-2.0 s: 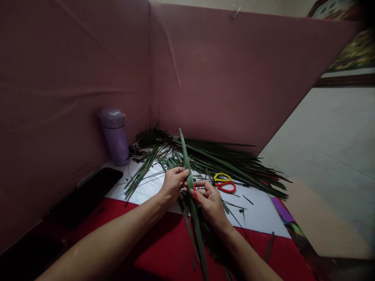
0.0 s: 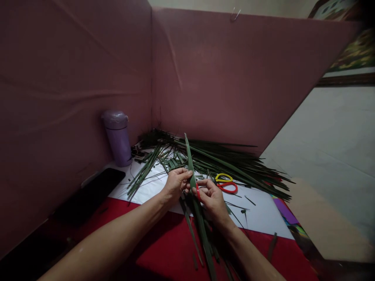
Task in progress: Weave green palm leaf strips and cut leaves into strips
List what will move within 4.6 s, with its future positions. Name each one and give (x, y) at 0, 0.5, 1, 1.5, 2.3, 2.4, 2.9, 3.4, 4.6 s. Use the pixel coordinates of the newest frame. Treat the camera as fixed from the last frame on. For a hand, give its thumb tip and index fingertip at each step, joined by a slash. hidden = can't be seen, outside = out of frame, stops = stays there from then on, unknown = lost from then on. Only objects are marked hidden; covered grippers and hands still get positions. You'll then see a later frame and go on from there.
long green palm leaf: (196, 199) (196, 199) (197, 201) (194, 203) (197, 208) (196, 208) (198, 209) (198, 207) (197, 206)
small red-handled scissors: (197, 191) (199, 190) (200, 189) (196, 191) (197, 188) (197, 188) (198, 185) (210, 178) (208, 181)
left hand: (194, 171)/(190, 176) (196, 173)/(192, 177) (196, 171)/(192, 176) (193, 167)/(189, 173) (195, 172)/(191, 176) (196, 173)/(191, 176) (198, 175)/(194, 178) (199, 177)/(195, 180) (193, 172)/(189, 176)
right hand: (194, 188)/(196, 186) (195, 187)/(197, 185) (197, 186)/(197, 184) (193, 187)/(193, 185) (194, 186)/(195, 183) (195, 186)/(195, 182) (196, 183)/(196, 181) (205, 176)/(207, 174) (206, 181)/(205, 175)

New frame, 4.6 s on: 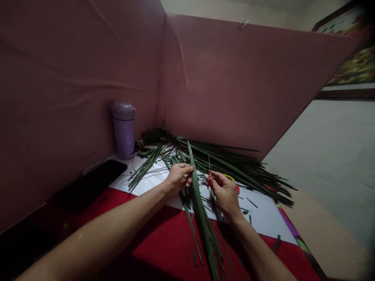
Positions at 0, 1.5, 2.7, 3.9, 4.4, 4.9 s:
left hand: (197, 167)/(192, 171) (202, 171)/(196, 174) (200, 170)/(196, 174) (203, 174)/(198, 177) (202, 173)/(197, 176) (199, 170)/(194, 174)
right hand: (209, 177)/(208, 172) (199, 182)/(198, 186) (201, 182)/(199, 191) (200, 184)/(200, 194) (207, 177)/(204, 186) (223, 177)/(219, 176)

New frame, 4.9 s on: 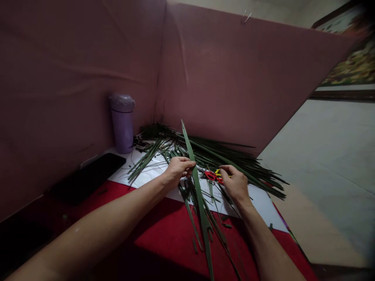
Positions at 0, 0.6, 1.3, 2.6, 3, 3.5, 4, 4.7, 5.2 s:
long green palm leaf: (199, 195) (200, 196) (198, 194) (196, 190) (196, 190) (198, 187) (197, 185) stops
small red-handled scissors: (210, 175) (211, 177) (207, 178) stops
left hand: (198, 163)/(193, 167) (197, 163)/(193, 166) (191, 158)/(189, 160) (183, 149)/(181, 151) (193, 157)/(189, 159) (198, 162)/(194, 165) (195, 158)/(192, 160) stops
right hand: (221, 170)/(217, 169) (215, 179)/(213, 175) (202, 175)/(203, 173) (201, 176)/(198, 177) (198, 180)/(200, 175) (197, 179)/(201, 172) (197, 177)/(196, 181) (197, 179)/(196, 181) (195, 180)/(194, 182)

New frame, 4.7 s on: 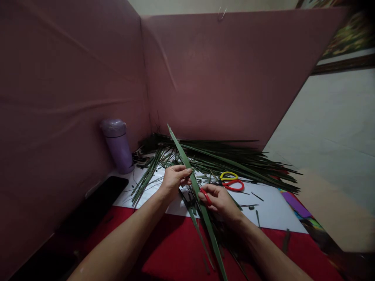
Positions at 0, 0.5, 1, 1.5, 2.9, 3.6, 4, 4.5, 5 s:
left hand: (194, 170)/(192, 172) (194, 169)/(191, 172) (196, 173)/(195, 173) (197, 175)/(196, 172) (202, 182)/(201, 173) (195, 170)/(193, 173) (197, 173)/(192, 176) (197, 174)/(193, 177) (199, 176)/(194, 178)

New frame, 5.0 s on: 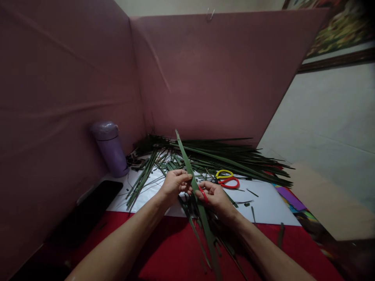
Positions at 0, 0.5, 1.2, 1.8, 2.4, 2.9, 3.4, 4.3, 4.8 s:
long green palm leaf: (199, 201) (199, 201) (197, 200) (199, 201) (199, 205) (199, 207) (202, 210) (202, 212) (201, 214)
left hand: (193, 176)/(189, 178) (190, 171)/(187, 175) (192, 173)/(187, 177) (195, 175)/(190, 179) (188, 170)/(186, 174) (189, 173)/(186, 176) (191, 176)/(188, 178) (193, 177)/(190, 180) (189, 173)/(187, 177)

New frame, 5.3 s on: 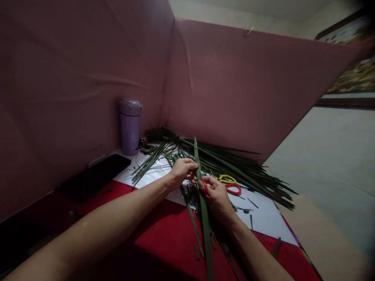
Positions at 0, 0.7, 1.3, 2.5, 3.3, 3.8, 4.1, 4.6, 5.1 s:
long green palm leaf: (203, 203) (202, 205) (201, 205) (198, 207) (198, 209) (198, 211) (197, 211) (197, 213) (198, 215)
small red-handled scissors: (205, 187) (205, 185) (204, 186) (202, 184) (202, 182) (206, 181) (205, 181) (209, 180) (212, 178)
left hand: (200, 166)/(197, 169) (200, 162)/(196, 167) (198, 163)/(195, 166) (197, 160)/(194, 164) (199, 164)/(196, 167) (201, 167)/(198, 169) (202, 168)/(199, 171) (204, 173)/(205, 176) (205, 174)/(206, 177)
right hand: (199, 182)/(198, 181) (199, 181)/(200, 181) (198, 181)/(199, 181) (197, 178)/(199, 180) (197, 176)/(199, 178) (200, 174)/(202, 177) (201, 174)/(203, 176) (203, 173)/(205, 174) (206, 173)/(207, 175)

